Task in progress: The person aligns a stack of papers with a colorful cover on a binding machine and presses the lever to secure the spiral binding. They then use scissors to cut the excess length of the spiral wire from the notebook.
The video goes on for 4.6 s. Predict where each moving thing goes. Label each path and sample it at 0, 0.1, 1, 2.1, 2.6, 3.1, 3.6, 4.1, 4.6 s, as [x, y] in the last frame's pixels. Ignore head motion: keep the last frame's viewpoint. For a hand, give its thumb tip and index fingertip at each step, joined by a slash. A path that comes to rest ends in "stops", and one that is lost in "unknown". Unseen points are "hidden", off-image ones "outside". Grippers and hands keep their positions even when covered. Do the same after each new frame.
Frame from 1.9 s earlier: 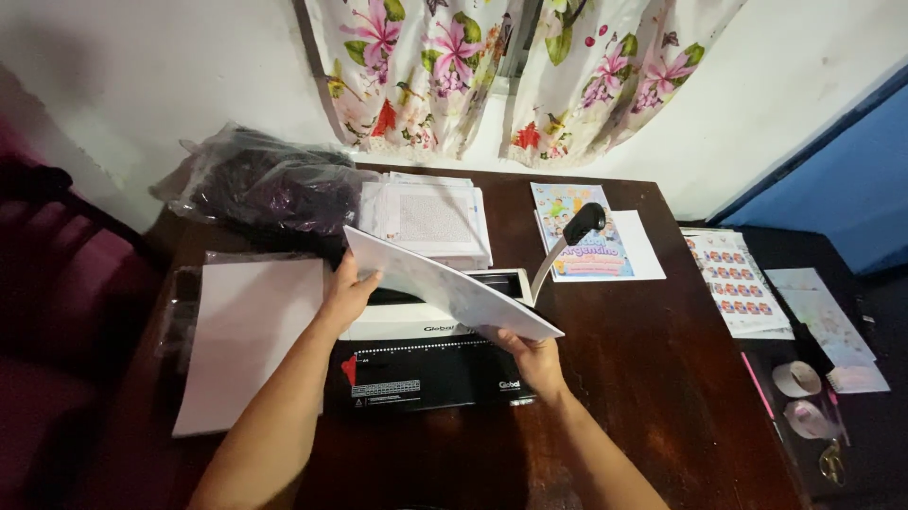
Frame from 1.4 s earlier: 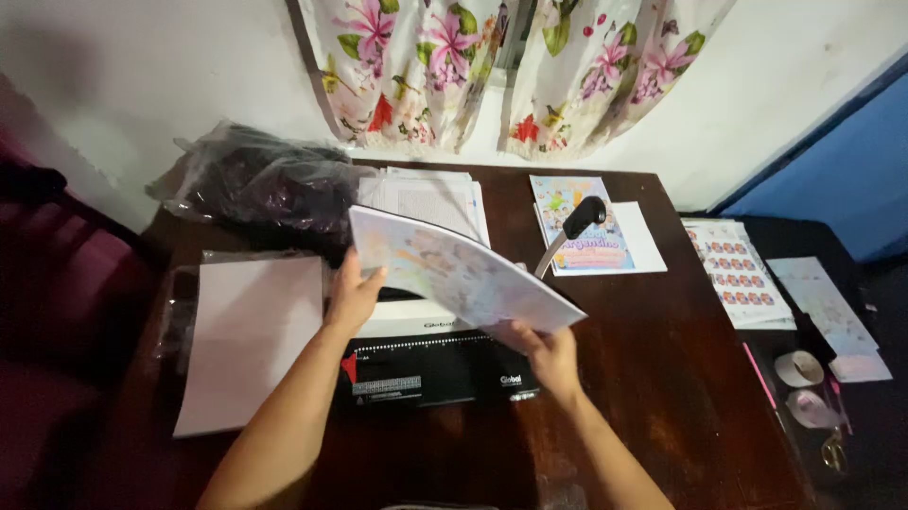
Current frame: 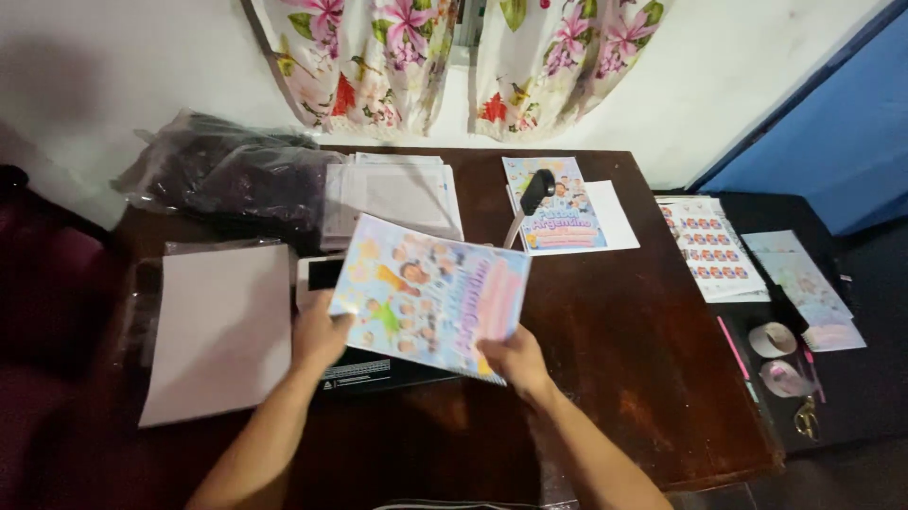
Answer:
paper stack with colorful cover: [430, 297] [407, 284] [394, 271] stops
black spiral binding coil: [440, 367] [422, 348] [399, 325] [397, 324] [393, 326] stops
left hand: [354, 315]/[343, 297] [333, 300]/[324, 280] [405, 344]/[403, 338] [422, 330]/[423, 335] [416, 323]/[416, 333] [418, 327]/[418, 327] [411, 326]/[410, 334] stops
right hand: [482, 343]/[484, 331] [462, 324]/[463, 321] [462, 350]/[464, 330] [466, 346]/[472, 348] [469, 335]/[471, 355] [469, 341]/[472, 351] stops

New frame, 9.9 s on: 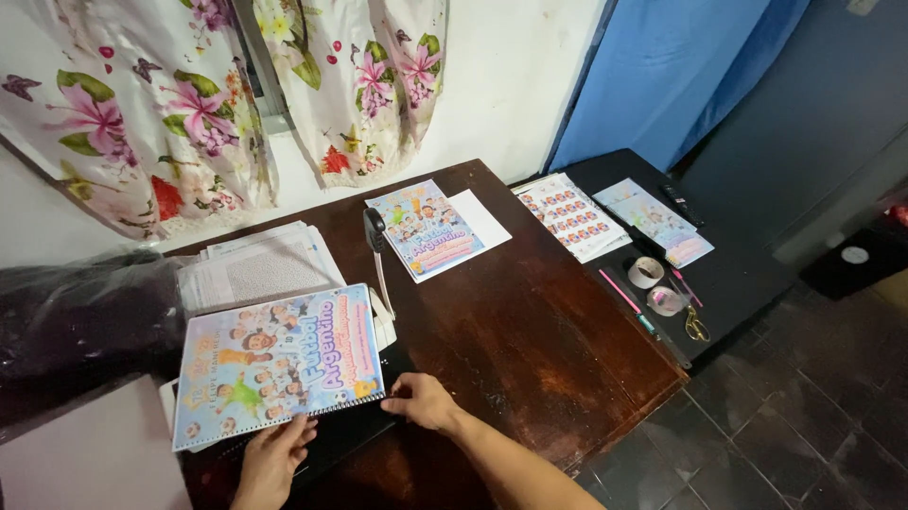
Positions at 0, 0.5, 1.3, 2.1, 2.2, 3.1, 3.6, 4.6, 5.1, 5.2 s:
black spiral binding coil: [288, 421] [286, 421] [288, 425] [289, 425] [286, 427] [311, 416] stops
left hand: [297, 416]/[302, 419] [292, 412]/[296, 416] [291, 418]/[291, 415] [295, 421]/[295, 421] [292, 417]/[295, 422] [318, 421]/[322, 418] [310, 412]/[316, 418] [302, 417]/[308, 421] stops
right hand: [380, 408]/[393, 399] [381, 390]/[392, 405] [384, 404]/[395, 403] [383, 399]/[393, 404] [380, 385]/[389, 398] [397, 387]/[403, 387] [398, 386]/[406, 393] [396, 385]/[403, 394] [396, 384]/[405, 395] [397, 376]/[407, 398]

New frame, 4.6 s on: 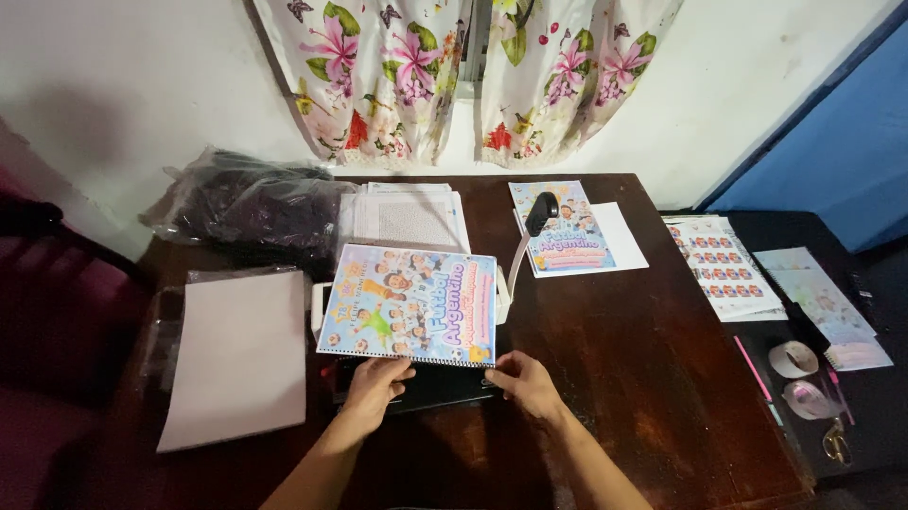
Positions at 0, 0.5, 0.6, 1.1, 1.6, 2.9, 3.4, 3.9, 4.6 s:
left hand: [406, 355]/[406, 361] [404, 356]/[405, 364] [405, 353]/[405, 366] [399, 358]/[402, 358] [376, 355]/[382, 350] [389, 357]/[395, 355] unknown
right hand: [494, 362]/[496, 373] [495, 361]/[498, 375] [498, 355]/[498, 379] [493, 361]/[495, 375] [494, 358]/[494, 359] [482, 357]/[482, 342] unknown

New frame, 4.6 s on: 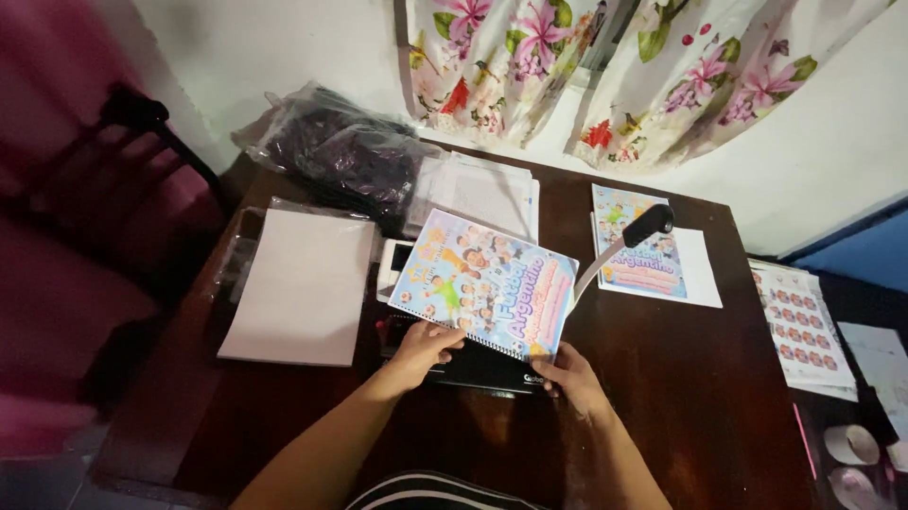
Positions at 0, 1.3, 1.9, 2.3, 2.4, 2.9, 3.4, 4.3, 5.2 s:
left hand: [460, 330]/[458, 333] [454, 320]/[454, 324] [453, 320]/[450, 330] [448, 321]/[447, 331] [449, 321]/[447, 330] [450, 320]/[449, 324] [450, 318]/[448, 322] [449, 314]/[446, 324] [443, 317]/[441, 323]
right hand: [539, 358]/[538, 349] [560, 346]/[548, 367] [552, 348]/[547, 368] [553, 350]/[548, 373] [552, 348]/[546, 374] [556, 352]/[550, 370] [555, 356]/[551, 364] [566, 354]/[559, 377] [562, 353]/[557, 373]

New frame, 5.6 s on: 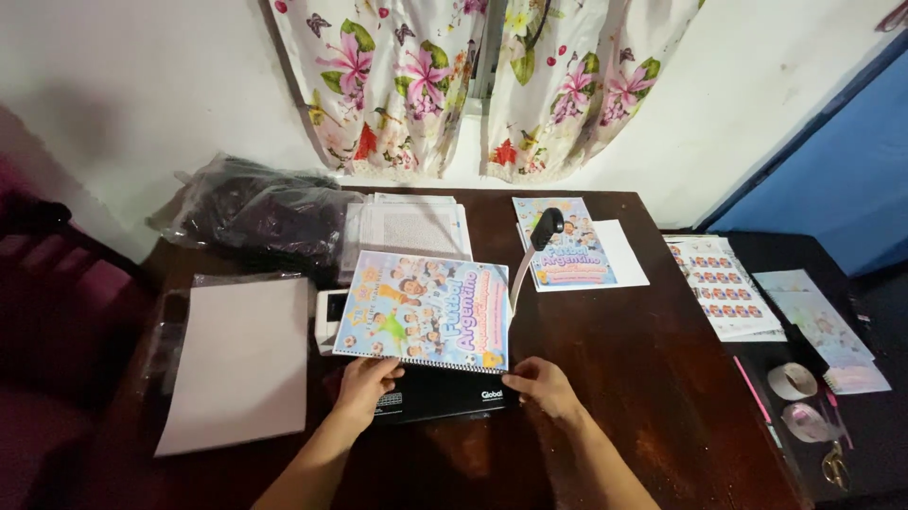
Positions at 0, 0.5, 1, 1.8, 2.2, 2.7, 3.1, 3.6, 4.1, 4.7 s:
left hand: [394, 354]/[394, 360] [383, 357]/[384, 359] [388, 356]/[388, 360] [379, 352]/[381, 360] [375, 350]/[375, 363] [376, 347]/[376, 363] [373, 346]/[373, 355] stops
right hand: [508, 370]/[512, 379] [509, 372]/[511, 378] [487, 370]/[498, 350] [486, 361]/[492, 347] [488, 361]/[492, 346] [502, 366]/[504, 383] [502, 361]/[504, 370] [507, 352]/[507, 376] [506, 351]/[506, 376] [497, 367]/[502, 378]

